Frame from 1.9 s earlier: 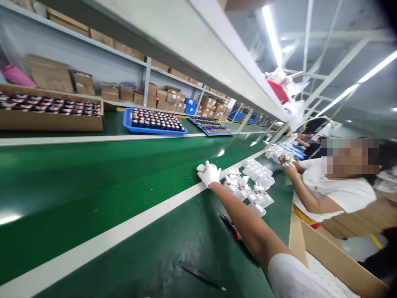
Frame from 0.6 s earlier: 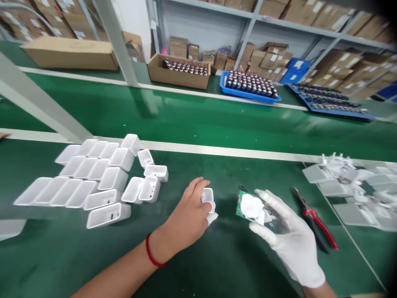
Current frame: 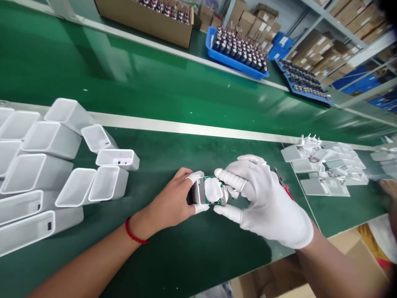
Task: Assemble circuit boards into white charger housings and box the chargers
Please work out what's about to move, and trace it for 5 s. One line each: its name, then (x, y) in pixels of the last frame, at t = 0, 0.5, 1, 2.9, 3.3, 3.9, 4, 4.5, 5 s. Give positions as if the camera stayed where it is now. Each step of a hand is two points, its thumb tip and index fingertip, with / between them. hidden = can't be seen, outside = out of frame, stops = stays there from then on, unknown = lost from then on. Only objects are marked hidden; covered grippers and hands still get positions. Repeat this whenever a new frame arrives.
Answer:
green circuit board with white plug: (215, 190) (206, 189) (205, 189) hidden hidden hidden hidden (213, 192) (210, 194)
white charger housing: (199, 192) (198, 194) (198, 194) hidden hidden (199, 195) (196, 193) (199, 191) (202, 200)
left hand: (204, 203)/(205, 185) (201, 205)/(207, 182) (200, 203)/(204, 188) (193, 205)/(198, 184) unknown
right hand: (213, 201)/(214, 176) (210, 197)/(210, 183) (206, 196)/(209, 186) unknown

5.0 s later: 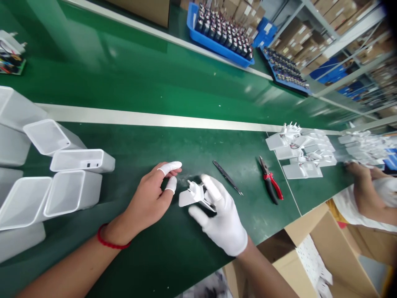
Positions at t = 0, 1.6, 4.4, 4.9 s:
white charger housing: (189, 198) (311, 180) (310, 174) (310, 174)
left hand: (173, 179)/(180, 167) (173, 177)/(178, 165) (291, 219)/(294, 220) (316, 249)/(338, 224)
right hand: (197, 209)/(204, 179) (309, 180)/(311, 177) unknown

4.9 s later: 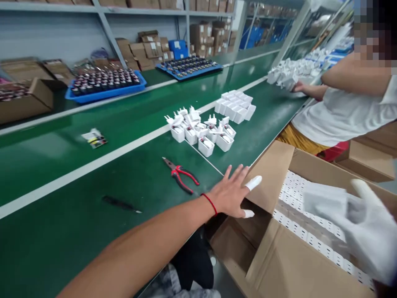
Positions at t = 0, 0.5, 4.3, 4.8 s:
left hand: (253, 223)/(260, 180) (62, 257)/(81, 220) unknown

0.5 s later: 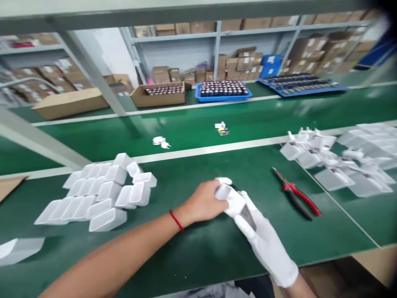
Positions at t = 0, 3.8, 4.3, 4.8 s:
bunch of white charger housings: (231, 200) hidden hidden (142, 165)
bunch of white charger housings: hidden hidden outside (247, 206)
right hand: (238, 217)/(240, 193) (386, 280)/(387, 277) outside (253, 187)/(241, 183)

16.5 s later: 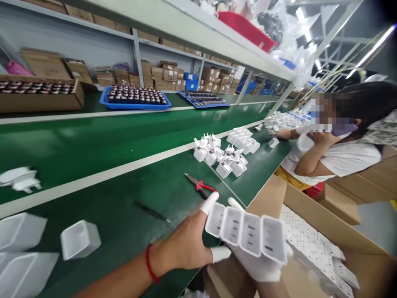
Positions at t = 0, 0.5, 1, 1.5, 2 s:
row of white charger housings: (246, 232) (123, 233) (107, 237) (120, 220) (93, 231)
left hand: (223, 247)/(215, 196) (87, 263)/(100, 245) (80, 267)/(76, 251) (90, 239)/(107, 230) (120, 260)/(125, 261)

